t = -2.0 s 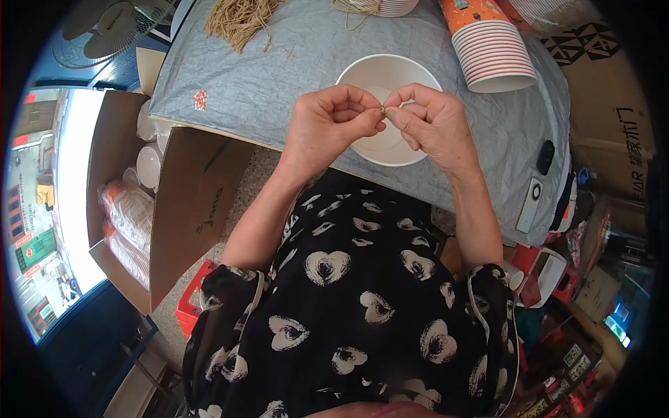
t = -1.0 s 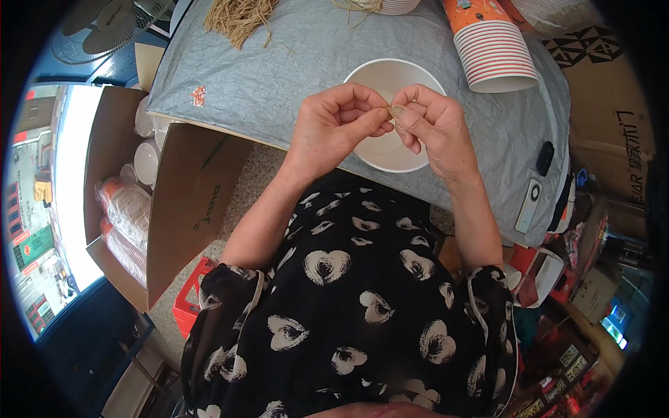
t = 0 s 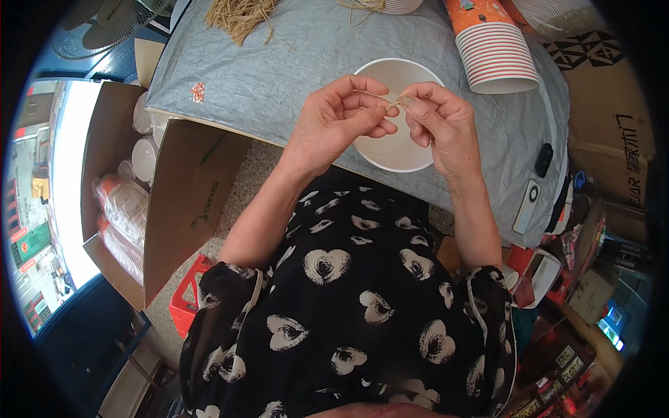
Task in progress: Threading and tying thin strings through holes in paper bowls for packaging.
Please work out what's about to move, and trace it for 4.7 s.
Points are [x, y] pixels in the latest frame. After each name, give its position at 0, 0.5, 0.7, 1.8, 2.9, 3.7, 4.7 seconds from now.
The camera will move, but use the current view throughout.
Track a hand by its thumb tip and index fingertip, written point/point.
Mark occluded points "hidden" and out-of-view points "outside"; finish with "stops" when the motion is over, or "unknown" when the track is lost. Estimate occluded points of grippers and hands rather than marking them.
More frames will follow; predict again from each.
orange printed paper bowl: [396, 114] [396, 114] [396, 114] [477, 61] hidden outside outside
thin jute string: [396, 102] [405, 90] [402, 97] [382, 70] outside outside outside
left hand: [382, 107]/[384, 92] [395, 102]/[398, 97] [391, 100]/[388, 101] [366, 68]/[379, 60] outside outside outside
right hand: [409, 100]/[401, 100] [410, 92]/[406, 93] [419, 97]/[418, 96] [550, 146]/[551, 64] unknown

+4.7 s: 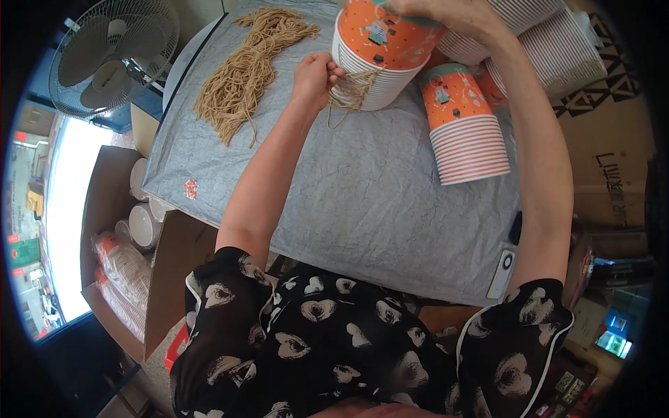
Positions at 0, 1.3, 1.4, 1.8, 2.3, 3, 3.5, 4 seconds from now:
orange printed paper bowl: [387, 33] [388, 57] [388, 57] [388, 57] [388, 57] hidden hidden hidden
orange printed paper bowl: [476, 178] [482, 189] [483, 213] [406, 215] [383, 182] stops
thin jute string: hidden hidden hidden hidden [256, 131] [317, 248] [347, 262] [358, 263]
left hand: [329, 56]/[331, 58] [480, 178]/[483, 164] [472, 176]/[474, 163] [287, 143]/[288, 136] [280, 157]/[280, 153] [347, 272]/[349, 251] [358, 272]/[361, 263] [363, 275]/[366, 272]
right hand: [395, 8]/outside [487, 200]/[482, 195] [480, 227]/[479, 220] [394, 243]/[397, 240] [355, 253]/[353, 243] [364, 263]/[354, 243] [367, 277]/[369, 269] [376, 281]/[375, 275]

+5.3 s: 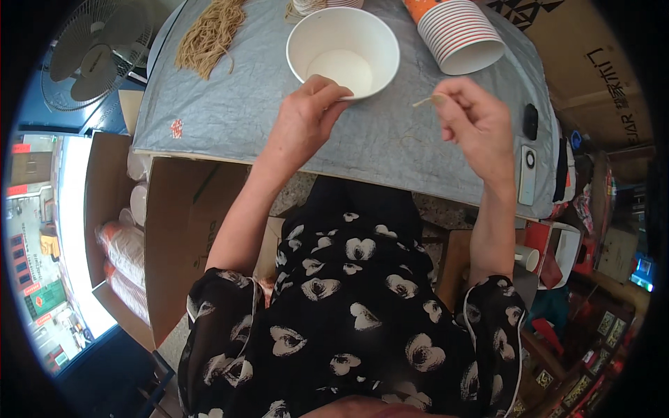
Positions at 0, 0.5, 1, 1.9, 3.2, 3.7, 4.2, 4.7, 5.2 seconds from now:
orange printed paper bowl: [343, 54] [367, 93] [372, 93] [372, 83] [334, 72] [345, 76] stops
thin jute string: [423, 102] [382, 132] [382, 133] [376, 129] [372, 130] [399, 129] stops
left hand: [342, 106]/[349, 97] [354, 152]/[357, 142] [363, 152]/[363, 142] [361, 145]/[372, 131] [335, 119]/[347, 101] [391, 127]/[388, 139] [393, 123]/[391, 135] [390, 123]/[388, 138] [393, 129]/[390, 139]
right hand: [440, 99]/[436, 100] [392, 128]/[395, 132] [393, 128]/[396, 132] [386, 125]/[389, 126] [381, 151]/[382, 152] [413, 128]/[407, 126] [401, 134]/[404, 124] [399, 138]/[408, 125] [404, 136]/[404, 132]

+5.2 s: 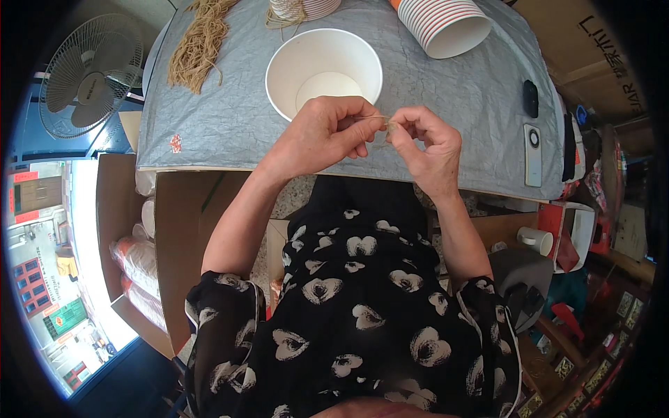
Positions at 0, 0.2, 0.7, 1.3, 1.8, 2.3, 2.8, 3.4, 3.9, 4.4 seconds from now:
thin jute string: [385, 121] [383, 122] [386, 120] [388, 118] [379, 120] [377, 129] [374, 115] [370, 122] [375, 125] [375, 131]
left hand: [379, 121]/[379, 131] [378, 121]/[377, 130] [378, 119]/[384, 123] [372, 121]/[378, 123] [368, 127]/[369, 122] [367, 131]/[366, 120] [363, 118]/[363, 109] [363, 121]/[365, 116] [366, 125]/[367, 120] [369, 132]/[368, 126]
right hand: [393, 127]/[393, 123] [392, 128]/[388, 123] [399, 123]/[398, 121] [405, 114]/[400, 124] [390, 110]/[381, 114] [382, 117]/[376, 123] [389, 124]/[387, 112] [378, 132]/[378, 124] stops

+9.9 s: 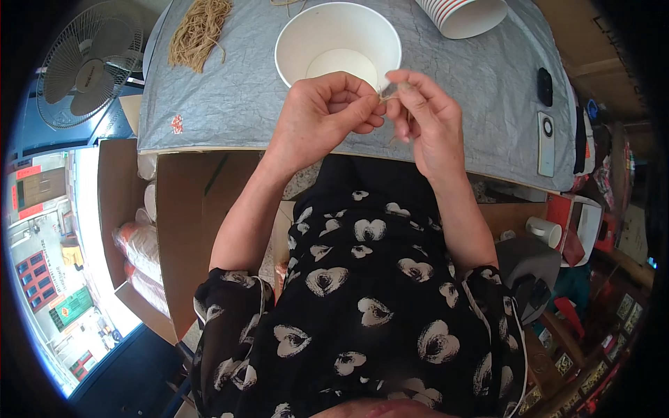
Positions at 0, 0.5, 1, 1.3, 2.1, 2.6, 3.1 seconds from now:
right hand: [403, 87]/[389, 88] [385, 106]/[393, 99] [390, 104]/[398, 96] [393, 104]/[400, 98] [389, 103]/[394, 94] [388, 104]/[394, 93] [402, 93]/[406, 85]

